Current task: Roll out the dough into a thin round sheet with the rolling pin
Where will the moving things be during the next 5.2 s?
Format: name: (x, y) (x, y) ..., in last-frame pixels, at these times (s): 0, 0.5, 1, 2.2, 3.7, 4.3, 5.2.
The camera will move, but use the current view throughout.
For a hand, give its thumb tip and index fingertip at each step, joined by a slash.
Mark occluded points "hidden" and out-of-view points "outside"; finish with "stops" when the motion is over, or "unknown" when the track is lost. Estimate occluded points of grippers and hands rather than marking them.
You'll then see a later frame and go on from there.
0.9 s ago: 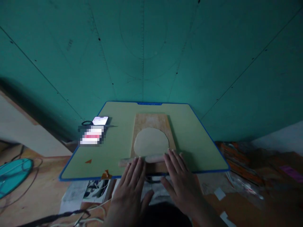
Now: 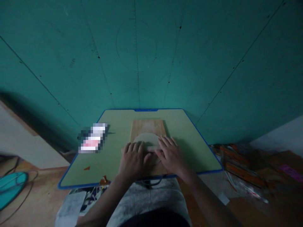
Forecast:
wooden rolling pin: (148, 149) (147, 151) (149, 163) (148, 165) (136, 167) (150, 170) (154, 153)
left hand: (149, 153)/(144, 143) (144, 155)/(140, 143) (141, 187)/(135, 164) (142, 187)/(137, 165) (131, 206)/(135, 195) (151, 210)/(153, 199) (155, 195)/(156, 203)
right hand: (156, 150)/(157, 140) (158, 150)/(157, 141) (164, 179)/(164, 158) (158, 180)/(161, 157) (123, 165)/(119, 159) (150, 164)/(145, 157) (148, 150)/(138, 141)

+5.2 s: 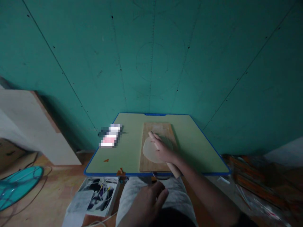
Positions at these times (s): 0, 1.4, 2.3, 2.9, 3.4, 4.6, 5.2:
wooden rolling pin: (163, 153) (156, 153) (151, 155) (157, 149) (159, 148) (160, 152) (143, 149)
left hand: (165, 189)/(166, 197) (150, 145)/(150, 140) (140, 152)/(142, 146) (155, 141)/(153, 133) (160, 137)/(159, 132) (158, 164)/(162, 150) (137, 168)/(142, 152)
right hand: (158, 150)/(149, 141) (163, 158)/(161, 146) (147, 161)/(151, 148) (156, 151)/(161, 137) (163, 148)/(166, 139) (163, 148)/(165, 138) (129, 137)/(128, 133)

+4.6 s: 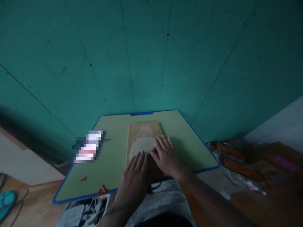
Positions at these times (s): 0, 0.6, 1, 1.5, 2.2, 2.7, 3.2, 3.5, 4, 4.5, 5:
wooden rolling pin: (148, 156) (129, 156) (149, 157) (129, 159) (153, 154) (143, 147) (140, 158) (144, 146) (138, 163) (137, 164) (139, 161)
left hand: (146, 171)/(149, 155) (124, 180)/(126, 162) (157, 191)/(165, 177) (125, 195)/(132, 183) (138, 182)/(153, 158) (137, 142)/(136, 138) (138, 156)/(131, 145) (141, 137)/(139, 132) (135, 166)/(133, 156) (133, 173)/(131, 159) (132, 169)/(133, 156)
right hand: (151, 152)/(153, 139) (113, 145)/(111, 139) (146, 148)/(142, 138) (113, 151)/(109, 143) (148, 142)/(144, 139) (148, 130)/(147, 133) (149, 147)/(147, 143) (151, 133)/(149, 132) (139, 166)/(140, 152) (161, 169)/(157, 157) (159, 157)/(159, 145)

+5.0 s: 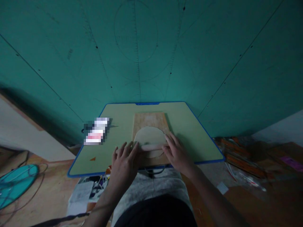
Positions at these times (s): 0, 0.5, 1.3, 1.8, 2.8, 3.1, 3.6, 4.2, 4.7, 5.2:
wooden rolling pin: (144, 148) (143, 138) (145, 144) (145, 132) (147, 144) (146, 146) (148, 158) (148, 159) (153, 157) (143, 158)
left hand: (137, 155)/(139, 143) (148, 129)/(147, 124) (151, 149)/(148, 137) (147, 124)/(147, 123) (148, 144)/(146, 140) (141, 142)/(141, 136) (147, 169)/(143, 151) (145, 167)/(143, 152) (148, 189)/(156, 171) (139, 203)/(144, 179)
right hand: (163, 146)/(164, 135) (152, 126)/(151, 123) (154, 144)/(153, 132) (151, 120)/(151, 118) (151, 134)/(150, 130) (154, 136)/(152, 127) (154, 153)/(151, 142) (153, 150)/(152, 142) (149, 140)/(149, 132) (127, 140)/(125, 137)

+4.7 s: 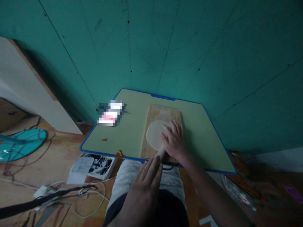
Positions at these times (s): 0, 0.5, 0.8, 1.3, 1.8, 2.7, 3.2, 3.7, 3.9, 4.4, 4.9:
wooden rolling pin: (162, 151) (152, 150) (159, 149) (154, 147) (162, 148) (169, 142) (170, 143) (172, 141) (173, 141) (162, 144) (166, 146)
left hand: (152, 181)/(163, 166) (142, 191)/(152, 171) (147, 192)/(156, 174) (149, 185)/(158, 171) (156, 153)/(157, 141) (178, 127)/(179, 123) (177, 123)/(175, 121) (186, 131)/(187, 128) (189, 129)/(189, 126) (173, 133)/(180, 130) (182, 135)/(184, 131)
right hand: (161, 134)/(161, 126) (138, 129)/(135, 125) (152, 131)/(147, 125) (142, 132)/(141, 126) (161, 133)/(162, 121) (176, 161)/(177, 143) (173, 164)/(168, 150) (170, 167)/(165, 152) (168, 168)/(163, 155) (136, 168)/(135, 162) (141, 169)/(143, 161)

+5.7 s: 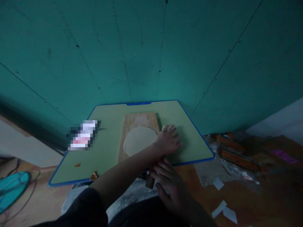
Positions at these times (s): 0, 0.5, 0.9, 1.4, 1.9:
wooden rolling pin: (158, 158) (142, 152) (148, 150) (134, 149) (130, 148)
left hand: (181, 144)/(177, 137) (132, 141)/(137, 137) (156, 181)/(157, 162) (134, 175)/(140, 162) (120, 166)/(124, 151)
right hand: (157, 183)/(146, 174) (139, 161)/(132, 163) (141, 141)/(132, 137) (117, 137)/(109, 138) (133, 132)/(128, 127)

